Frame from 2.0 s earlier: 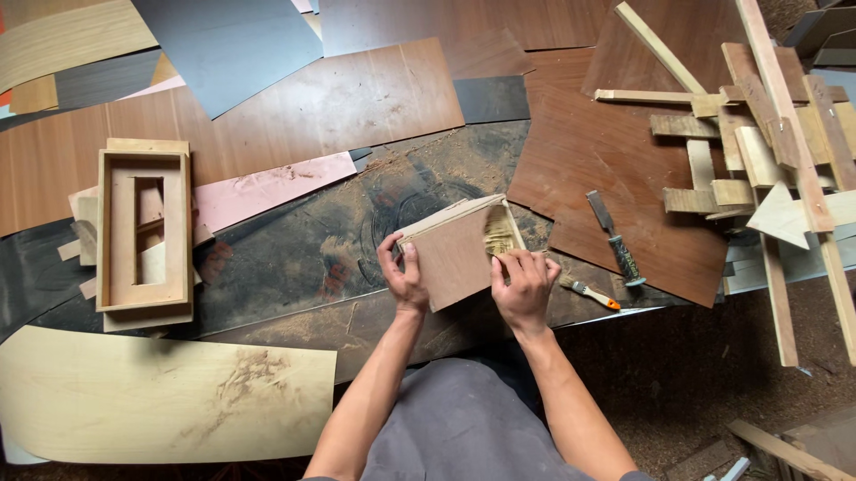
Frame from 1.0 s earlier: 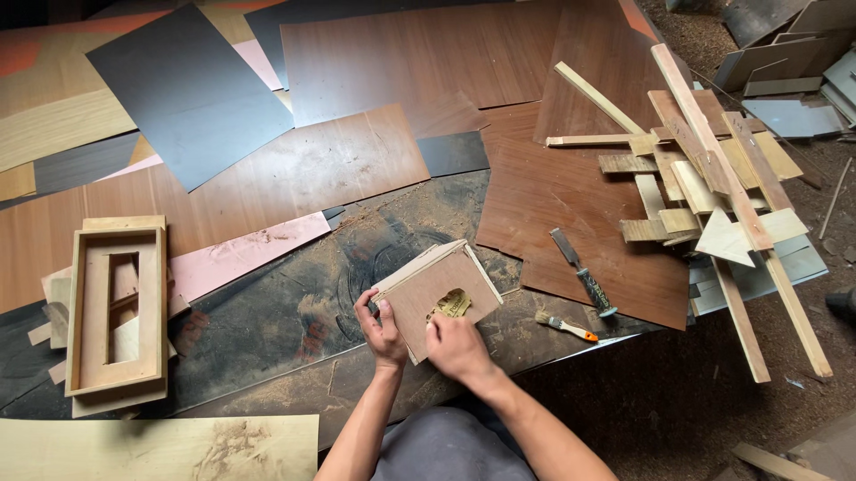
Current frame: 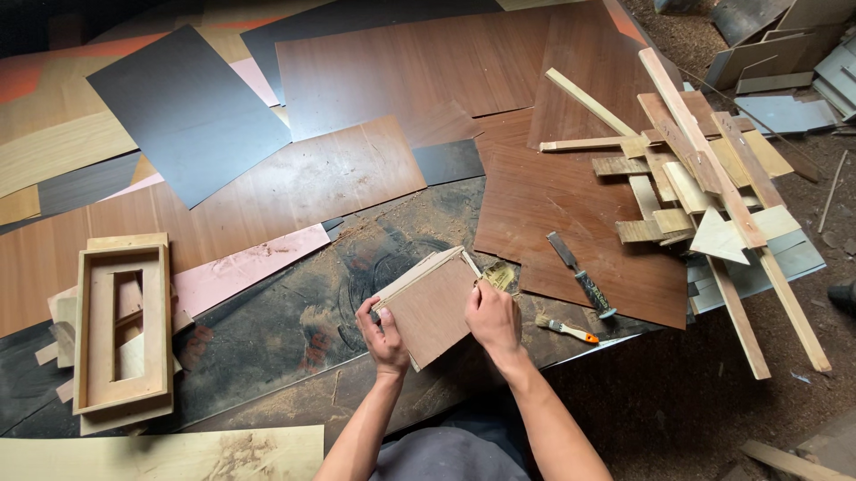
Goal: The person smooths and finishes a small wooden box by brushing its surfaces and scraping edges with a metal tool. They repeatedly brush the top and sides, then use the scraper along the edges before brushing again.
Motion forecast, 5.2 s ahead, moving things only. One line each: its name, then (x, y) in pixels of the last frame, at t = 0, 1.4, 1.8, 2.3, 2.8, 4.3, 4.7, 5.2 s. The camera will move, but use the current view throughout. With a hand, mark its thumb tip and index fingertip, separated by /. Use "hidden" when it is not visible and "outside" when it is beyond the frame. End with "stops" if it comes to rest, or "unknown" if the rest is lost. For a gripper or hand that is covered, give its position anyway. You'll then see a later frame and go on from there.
small plywood box with flat top: (433, 306) (448, 313) (448, 311) (451, 313) (448, 316) (442, 307) stops
folded yellowish sandpaper piece: (498, 278) (477, 325) (484, 306) (465, 336) (460, 326) hidden hidden hidden
right hand: (467, 292)/(465, 304) (460, 323)/(462, 332) (463, 321)/(460, 336) (453, 339)/(450, 351) (446, 372)/(440, 355) (481, 322)/(472, 326) (460, 336)/(453, 336) (482, 303)/(474, 314)

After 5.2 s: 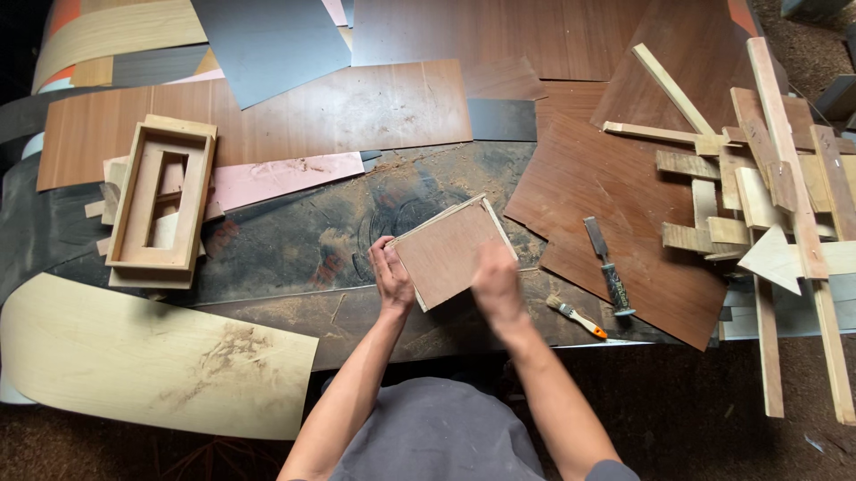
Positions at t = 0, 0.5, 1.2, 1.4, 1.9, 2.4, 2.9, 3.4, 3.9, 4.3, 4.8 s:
right hand: (487, 254)/(477, 264) (501, 238)/(487, 246) (451, 246)/(442, 250) (457, 242)/(458, 244) (438, 249)/(428, 244) (438, 271)/(431, 268) (470, 251)/(460, 261) (510, 249)/(499, 246) (510, 240)/(500, 250) (510, 252)/(499, 259) (510, 251)/(502, 251)

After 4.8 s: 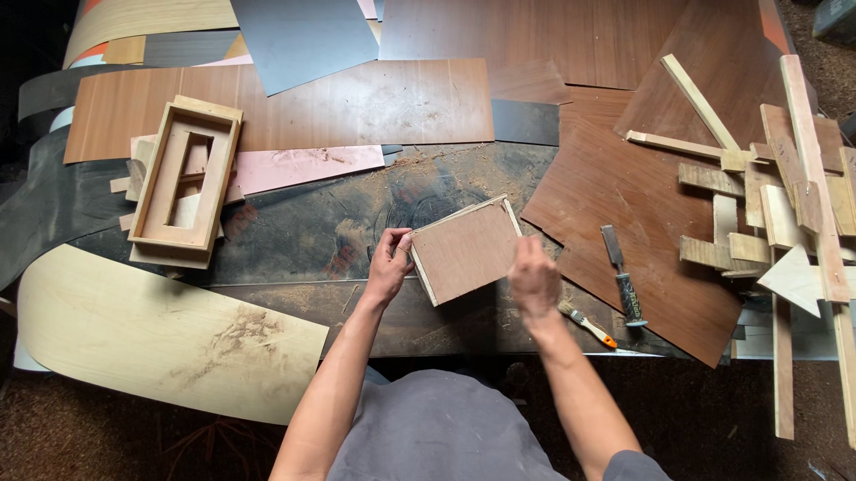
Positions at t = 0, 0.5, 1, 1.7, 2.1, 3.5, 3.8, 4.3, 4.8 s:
right hand: (518, 250)/(510, 249) (481, 286)/(467, 285) (492, 278)/(479, 275) (496, 275)/(482, 277) (469, 287)/(456, 285) (463, 263)/(455, 272) (445, 268)/(440, 272) (423, 267)/(417, 267) (421, 263)/(419, 260)

